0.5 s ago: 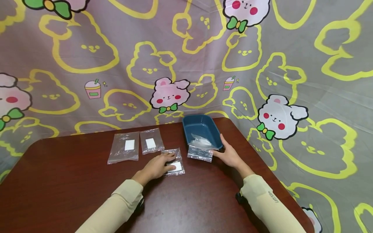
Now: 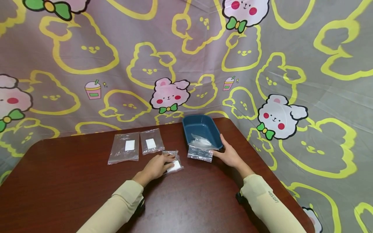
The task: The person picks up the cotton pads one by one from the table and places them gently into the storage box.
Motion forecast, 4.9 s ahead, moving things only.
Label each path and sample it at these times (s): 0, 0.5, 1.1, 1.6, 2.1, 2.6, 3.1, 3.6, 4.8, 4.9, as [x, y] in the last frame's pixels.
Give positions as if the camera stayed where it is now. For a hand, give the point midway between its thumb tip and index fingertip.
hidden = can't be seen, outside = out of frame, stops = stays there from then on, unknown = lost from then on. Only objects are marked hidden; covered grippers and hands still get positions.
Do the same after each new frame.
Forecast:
cotton pad in small clear bag: [174, 164] [173, 163] [169, 158] [152, 149] [133, 150] [130, 149] [138, 147] [157, 145] [197, 140] [198, 141]
left hand: [174, 163] [174, 162] [169, 156] [152, 147] [132, 147] [127, 145] [136, 143] [156, 141] [196, 138] [198, 139]

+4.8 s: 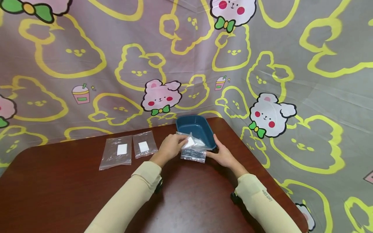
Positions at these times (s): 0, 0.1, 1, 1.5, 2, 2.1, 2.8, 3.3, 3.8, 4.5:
cotton pad in small clear bag: [189, 141] [191, 142] [200, 142] [199, 142] stops
cotton pad in large clear bag: [117, 152] [117, 152] [117, 152] [117, 152] [117, 152] [117, 152] [117, 152] [106, 151] stops
left hand: [189, 139] [191, 140] [200, 137] [197, 138] [176, 136] [168, 137] [121, 146] [118, 153] [118, 154] [118, 156]

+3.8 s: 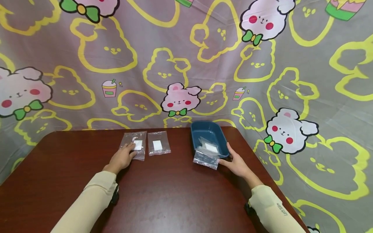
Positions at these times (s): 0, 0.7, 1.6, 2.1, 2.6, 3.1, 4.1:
cotton pad in large clear bag: [135, 144] [135, 144] [135, 142] [132, 130] [131, 128] [144, 128] [185, 134]
left hand: [135, 149] [135, 151] [133, 147] [131, 134] [130, 132] [143, 131] [183, 137]

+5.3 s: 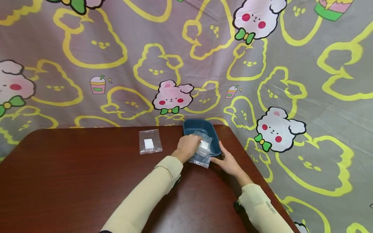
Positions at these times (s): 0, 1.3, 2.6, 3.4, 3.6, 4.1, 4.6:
cotton pad in small clear bag: [150, 141] [150, 141] [149, 140] [149, 142] [149, 142] [146, 138] [143, 125]
left hand: [201, 142] [185, 138] [152, 143] [151, 147] [150, 146] [148, 139] [144, 126]

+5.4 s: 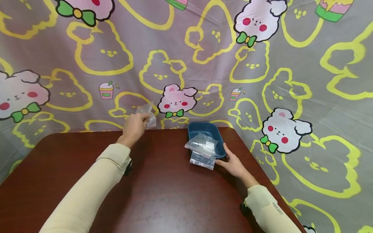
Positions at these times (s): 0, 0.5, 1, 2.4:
cotton pad in small clear bag: [148, 116] [164, 122] [182, 123] [208, 130]
left hand: [150, 118] [166, 123] [183, 128] [207, 131]

